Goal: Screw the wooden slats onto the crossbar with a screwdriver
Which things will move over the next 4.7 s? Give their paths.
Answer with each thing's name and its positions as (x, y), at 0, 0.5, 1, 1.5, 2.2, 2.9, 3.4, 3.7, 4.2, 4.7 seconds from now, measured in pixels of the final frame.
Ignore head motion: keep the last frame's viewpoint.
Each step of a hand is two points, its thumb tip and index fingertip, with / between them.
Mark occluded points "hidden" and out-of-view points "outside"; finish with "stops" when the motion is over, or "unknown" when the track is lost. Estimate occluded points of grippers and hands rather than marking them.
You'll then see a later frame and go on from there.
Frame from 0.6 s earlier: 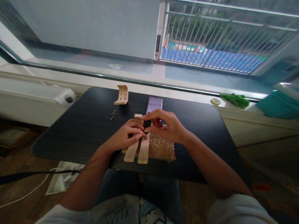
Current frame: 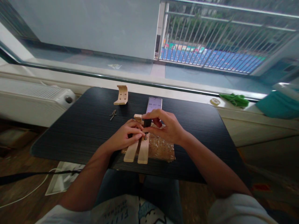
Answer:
left hand: (142, 135)/(146, 137) (142, 135)/(144, 138) (138, 136)/(145, 137) stops
right hand: (143, 132)/(141, 121) (146, 128)/(139, 121) (146, 129)/(139, 121) (144, 130)/(143, 120) (143, 129)/(145, 120) (148, 127)/(142, 120) (148, 128)/(141, 122) (147, 127)/(141, 120) (145, 128)/(143, 119) (143, 129)/(145, 120)

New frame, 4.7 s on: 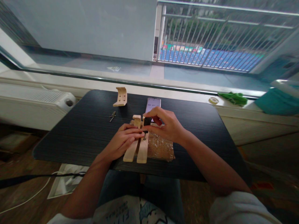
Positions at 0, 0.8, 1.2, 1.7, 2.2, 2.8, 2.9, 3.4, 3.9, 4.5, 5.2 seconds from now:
right hand: (141, 129)/(143, 120) (147, 127)/(139, 123) (146, 128)/(140, 121) (144, 128)/(143, 120) (143, 127)/(145, 118) (143, 128)/(143, 119) (144, 127)/(143, 119) (147, 128)/(139, 122) (145, 129)/(134, 122) (141, 129)/(139, 119) (141, 128)/(141, 118)

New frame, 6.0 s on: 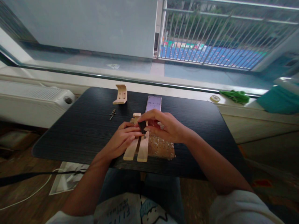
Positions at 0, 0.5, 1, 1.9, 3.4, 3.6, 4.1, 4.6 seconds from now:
right hand: (145, 128)/(135, 121) (143, 126)/(137, 118) (142, 126)/(140, 117) (146, 125)/(139, 118) (144, 127)/(135, 118) (145, 126)/(135, 118) stops

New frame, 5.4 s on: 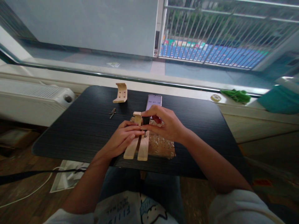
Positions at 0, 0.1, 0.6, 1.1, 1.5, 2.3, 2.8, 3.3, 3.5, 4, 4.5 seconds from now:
right hand: (141, 127)/(140, 118) (141, 127)/(141, 118) (146, 124)/(138, 119) (146, 124)/(137, 118) (145, 124)/(136, 118) (143, 127)/(141, 117) (141, 128)/(142, 117) (142, 128)/(141, 119) (146, 125)/(139, 120) (147, 125)/(138, 119) (144, 127)/(138, 118)

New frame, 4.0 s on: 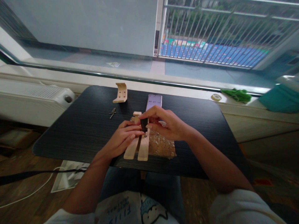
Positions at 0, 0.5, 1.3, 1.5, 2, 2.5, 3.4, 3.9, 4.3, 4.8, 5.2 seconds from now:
right hand: (147, 125)/(138, 119) (144, 127)/(138, 118) (141, 128)/(142, 118) (141, 127)/(142, 118) (140, 129)/(139, 120) (144, 127)/(137, 118) (145, 125)/(137, 117) (143, 126)/(141, 116) (142, 124)/(143, 114) (141, 126)/(141, 118) (146, 125)/(136, 116)

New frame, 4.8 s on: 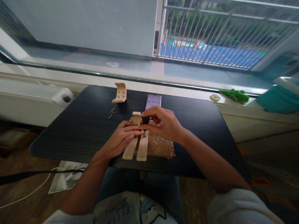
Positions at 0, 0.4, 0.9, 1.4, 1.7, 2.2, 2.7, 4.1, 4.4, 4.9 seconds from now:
right hand: (140, 126)/(140, 118) (145, 125)/(135, 116) (144, 125)/(134, 118) (144, 125)/(132, 121) (143, 126)/(133, 118) (140, 127)/(136, 118) (140, 128)/(139, 117) (146, 125)/(137, 118) (145, 126)/(134, 120) (142, 127)/(136, 116)

